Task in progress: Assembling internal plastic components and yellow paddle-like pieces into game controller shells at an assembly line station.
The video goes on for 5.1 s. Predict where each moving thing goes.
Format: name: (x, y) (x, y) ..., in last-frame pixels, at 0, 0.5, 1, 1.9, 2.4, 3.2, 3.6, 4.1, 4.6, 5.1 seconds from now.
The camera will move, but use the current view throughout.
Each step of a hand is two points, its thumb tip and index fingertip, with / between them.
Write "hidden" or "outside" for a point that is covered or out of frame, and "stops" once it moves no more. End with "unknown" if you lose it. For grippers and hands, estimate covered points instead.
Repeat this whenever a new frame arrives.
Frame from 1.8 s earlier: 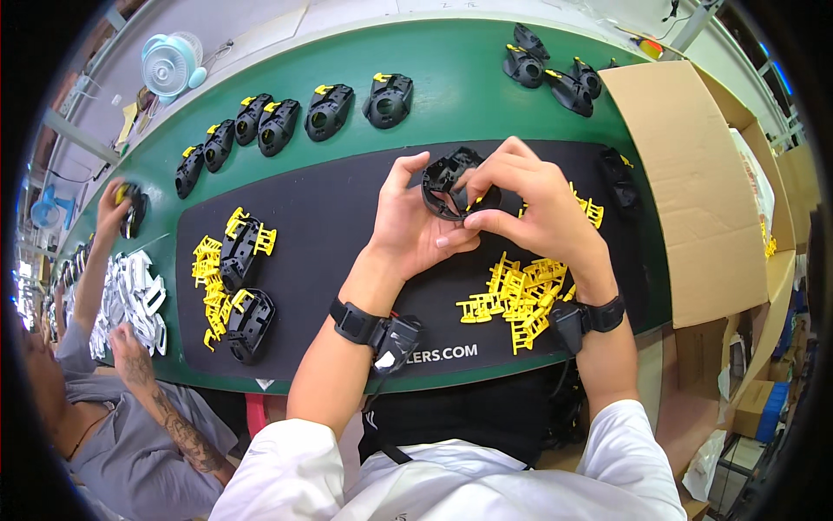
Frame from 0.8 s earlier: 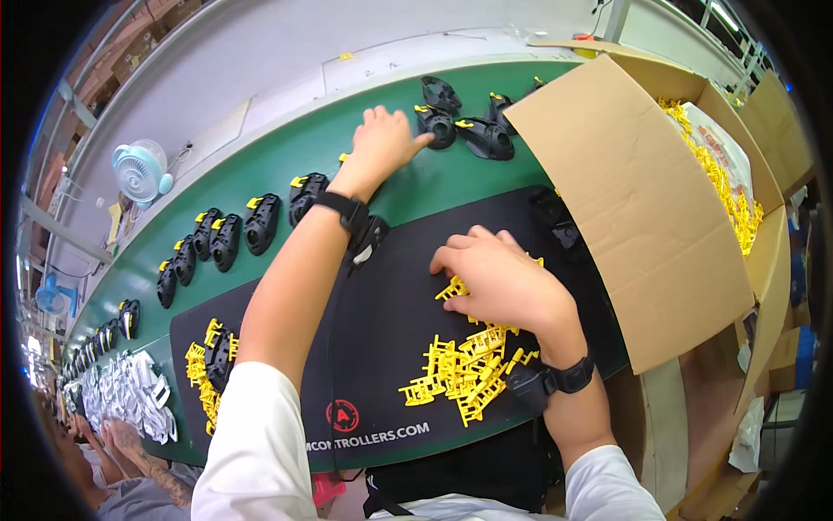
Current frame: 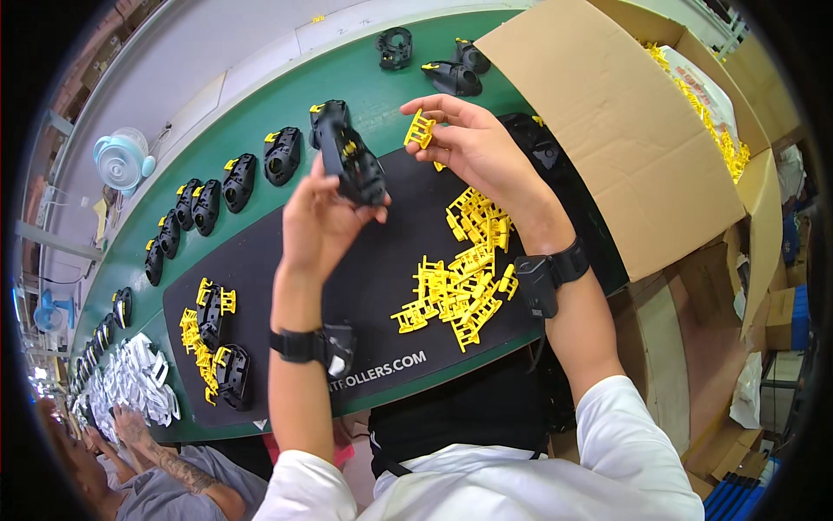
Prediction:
black controller shell: (351, 163) (340, 185) (355, 188) (345, 185) (359, 187) (366, 195) (355, 204) (346, 204) (329, 191) (324, 129)
yellow plastic ladder piece: (420, 129) (404, 159) (387, 160) (382, 171) (379, 176) (377, 185) (369, 194) (353, 213) (343, 196) hidden
left hand: (325, 166)/(355, 141) (341, 205)/(335, 151) (383, 211)/(336, 152) (383, 203)/(337, 155) (395, 206)/(346, 155) (359, 194)/(345, 152) (316, 184)/(350, 148) (314, 180)/(366, 168) (291, 173)/(336, 174) (351, 116)/(310, 104)
right hand: (431, 122)/(404, 112) (410, 168)/(404, 147) (388, 161)/(388, 150) (394, 164)/(393, 152) (390, 164)/(386, 155) (387, 167)/(382, 158) (375, 192)/(379, 183) (368, 233)/(362, 203) (361, 246)/(343, 188) (409, 254)/(401, 247)

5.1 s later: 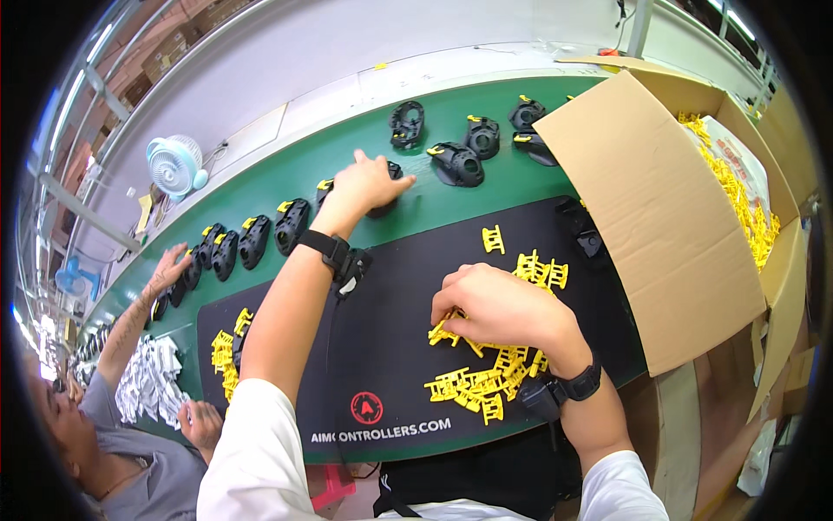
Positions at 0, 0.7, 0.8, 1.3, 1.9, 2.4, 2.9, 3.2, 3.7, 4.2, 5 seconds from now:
black controller shell: (385, 186) (344, 195) (334, 198) stops
black controller shell: (407, 124) (403, 179) (410, 241) (415, 274) (413, 276) (423, 278) (417, 278) (409, 286) (407, 285) (403, 281) (413, 281)
yellow plastic ladder piece: (444, 331) (463, 210) (457, 219) (423, 261) (421, 264) (427, 262) (416, 273) (414, 280) (410, 276) (412, 267) (410, 275)
left hand: (413, 179)/(375, 159) (367, 186)/(385, 161) (380, 247)/(396, 195) (417, 296)/(396, 227) (419, 301)/(394, 227) (421, 302)/(397, 230) (407, 285)/(388, 220) (363, 262)/(387, 218) (373, 270)/(384, 221) (371, 269)/(381, 219) (393, 281)/(384, 222)
right hand: (454, 326)/(448, 318) (472, 214)/(477, 211) (468, 223)/(470, 217) (436, 260)/(438, 250) (433, 263)/(438, 253) (438, 258)/(442, 249) (428, 267)/(430, 255) (426, 278)/(427, 267) (422, 284)/(415, 254) (433, 270)/(422, 264) (423, 263)/(416, 252)

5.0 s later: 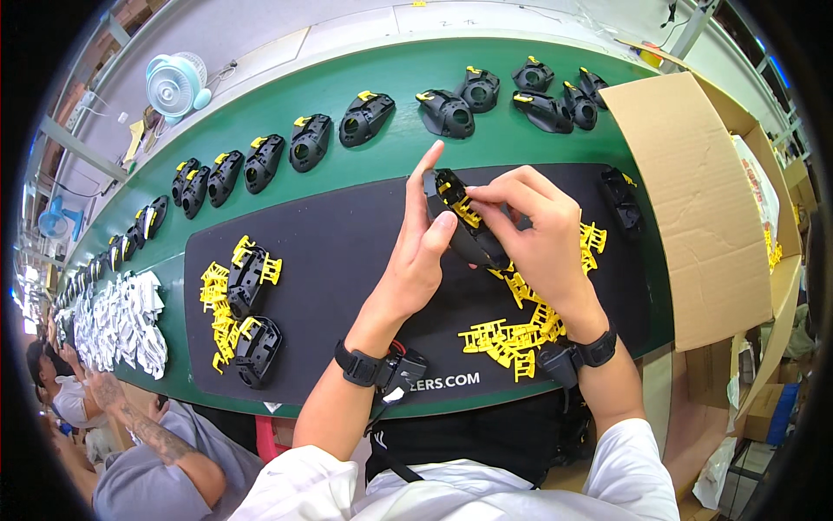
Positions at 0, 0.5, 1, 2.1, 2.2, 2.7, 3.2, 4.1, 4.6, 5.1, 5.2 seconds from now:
black controller shell: (465, 219) (456, 232) (442, 233) hidden hidden (330, 149) stops
black controller shell: (445, 113) (445, 113) (445, 113) (410, 119) (407, 117) (478, 211) (469, 206) (468, 212) (444, 221) (438, 229) (443, 223)
yellow plastic ladder piece: (465, 211) (467, 228) (459, 246) hidden hidden hidden hidden hidden hidden hidden hidden
yellow plastic ladder piece: hidden hidden hidden (512, 170) (516, 163) (477, 202) (478, 196) (473, 204) (457, 221) (452, 245) (454, 242)
left hand: (450, 214)/(435, 152) (417, 188)/(460, 163) (406, 188)/(460, 211) (421, 120)/(393, 90) (420, 115)/(389, 86) (478, 246)/(444, 158) (482, 249)/(440, 153) (458, 232)/(433, 156) (403, 208)/(456, 183) (399, 195)/(461, 206) (398, 180)/(455, 187)
right hand: (480, 201)/(476, 188) (465, 230)/(475, 209) (457, 279)/(464, 246) (514, 187)/(519, 176) (525, 175)/(527, 164) (489, 200)/(487, 182) (494, 191)/(492, 174) (489, 193)/(485, 183) (461, 227)/(469, 214) (456, 269)/(461, 241) (453, 261)/(456, 230)

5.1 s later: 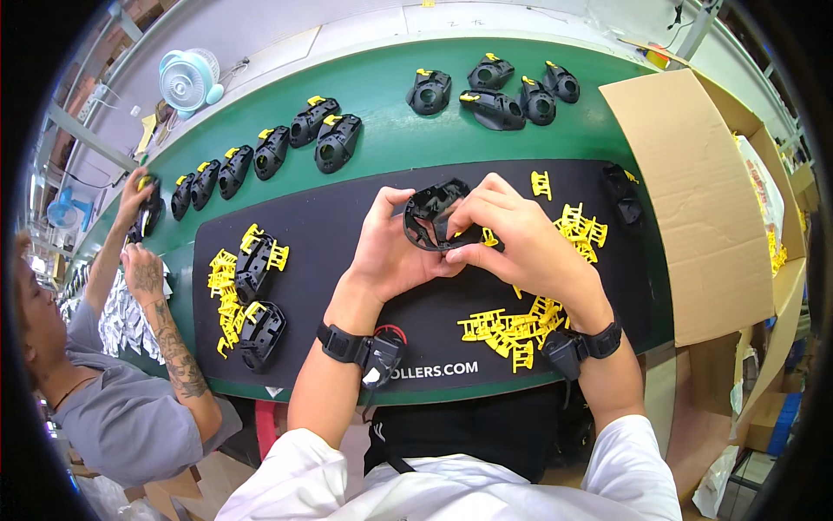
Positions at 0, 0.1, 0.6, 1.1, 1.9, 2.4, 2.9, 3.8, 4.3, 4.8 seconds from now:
black controller shell: (440, 216) (446, 212) (390, 164) (337, 122) stops
black controller shell: (429, 91) (429, 91) (429, 91) (464, 142) (480, 192) (472, 206) (447, 202) (405, 148) (382, 120) (382, 120)
black controller shell: (493, 109) (493, 109) (493, 109) (493, 109) (493, 109) (493, 109) (493, 109) (493, 109) (486, 115) (503, 185)
yellow plastic ladder piece: (489, 237) (489, 237) (486, 223) (512, 163) (486, 182) (480, 206) (463, 220) hidden hidden hidden
yellow plastic ladder piece: hidden hidden hidden hidden hidden hidden hidden (504, 242) (513, 162) (503, 172)
left hand: (405, 186)/(464, 198) (405, 173)/(459, 181) (415, 120)/(390, 89) (437, 158)/(431, 113) (486, 228)/(448, 153) (446, 202)/(461, 166) (412, 176)/(464, 180) (434, 103)/(411, 89) (494, 112)/(454, 82) (504, 236)/(462, 142)
right hand: (458, 258)/(464, 232) (455, 250)/(459, 221) (492, 226)/(493, 218) (517, 166)/(514, 159) (498, 183)/(496, 165) (485, 205)/(484, 197) (472, 248)/(472, 213) (525, 250)/(527, 241) (529, 167)/(526, 157) (515, 172)/(515, 160)

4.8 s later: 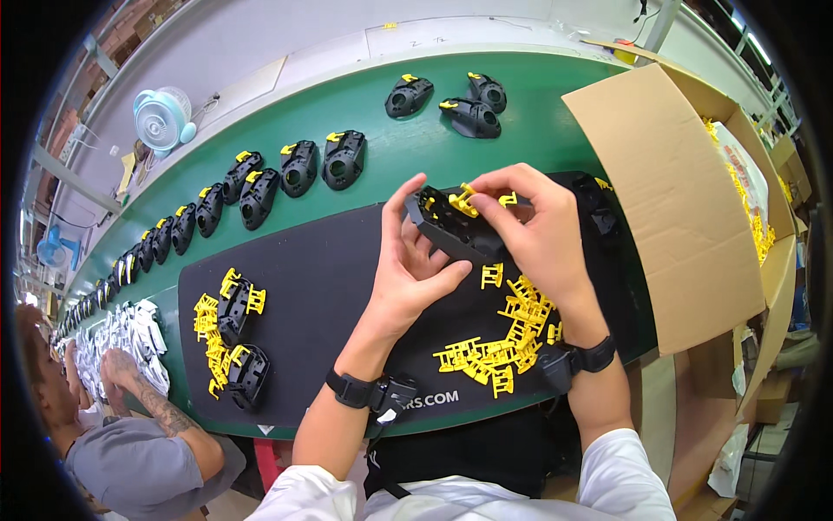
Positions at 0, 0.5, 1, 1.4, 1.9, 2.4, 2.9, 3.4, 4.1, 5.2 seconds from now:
black controller shell: (453, 224) (437, 228) (415, 242) (409, 246) (390, 153) (314, 177) stops
black controller shell: (409, 95) (409, 95) (409, 95) (409, 95) (409, 95) (384, 88) (431, 220) (430, 233) (404, 240) (413, 252)
yellow plastic ladder piece: (463, 201) (453, 219) (437, 234) (435, 256) hidden hidden hidden hidden hidden hidden
yellow plastic ladder piece: (492, 275) (492, 275) (492, 275) (492, 275) (492, 275) (483, 245) (456, 217) (445, 220) (425, 234) (421, 262)
left hand: (469, 267)/(421, 173) (463, 270)/(416, 176) (391, 239)/(419, 186) (384, 217)/(447, 209) (400, 169)/(368, 128) (393, 104)/(365, 69) (447, 253)/(413, 170) (459, 270)/(423, 185) (369, 210)/(425, 199) (361, 211)/(429, 205)
right hand: (476, 199)/(475, 186) (469, 212)/(468, 203) (441, 234)/(445, 216) (436, 287)/(442, 254) (498, 287)/(477, 248) (492, 256)/(482, 243) (462, 216)/(467, 200) (454, 213)/(455, 200) (440, 260)/(443, 231) (432, 281)/(432, 253)

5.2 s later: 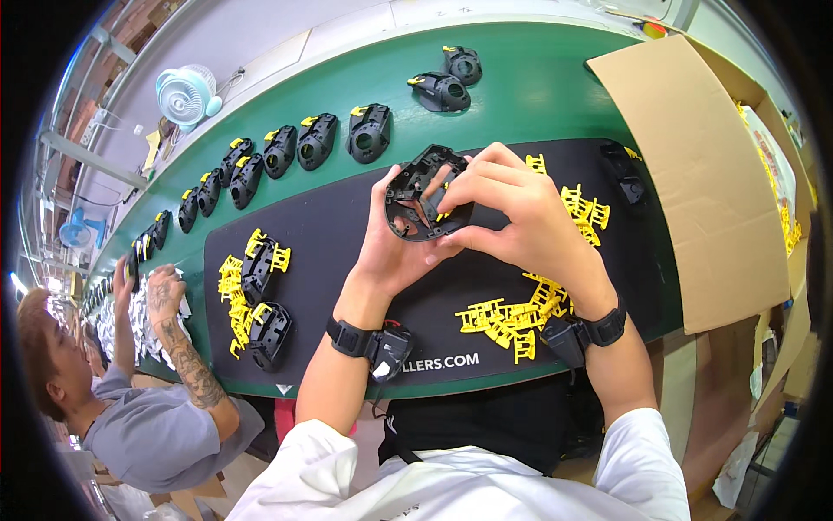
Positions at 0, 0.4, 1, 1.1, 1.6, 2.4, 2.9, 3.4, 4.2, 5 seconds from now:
black controller shell: (428, 194) (423, 195) (413, 98) (405, 126) (364, 118) stops
black controller shell: (440, 91) (440, 91) (440, 91) (440, 91) (465, 76) (454, 164) (417, 168) (447, 176) (461, 172) (464, 193)
yellow plastic ladder piece: hidden hidden (475, 283) (472, 268) (450, 271) stops
yellow plastic ladder piece: hidden hidden hidden hidden (450, 247) (508, 156) (479, 165) (475, 171) (461, 181) hidden
left hand: (383, 167)/(452, 162) (387, 163)/(450, 169) (417, 117)/(382, 98) (419, 103)/(382, 92) (471, 80)/(443, 62) (418, 186)/(451, 138) (462, 207)/(429, 133) (478, 222)/(444, 140) (455, 214)/(435, 140) (409, 220)/(396, 176)
right hand: (453, 236)/(453, 206) (446, 239)/(443, 208) (472, 291)/(471, 271) (471, 274)/(467, 257) (456, 249)/(455, 230) (493, 157)/(476, 143) (486, 167)/(481, 151) (482, 168)/(483, 157) (482, 179)/(483, 168) (426, 261)/(426, 228)

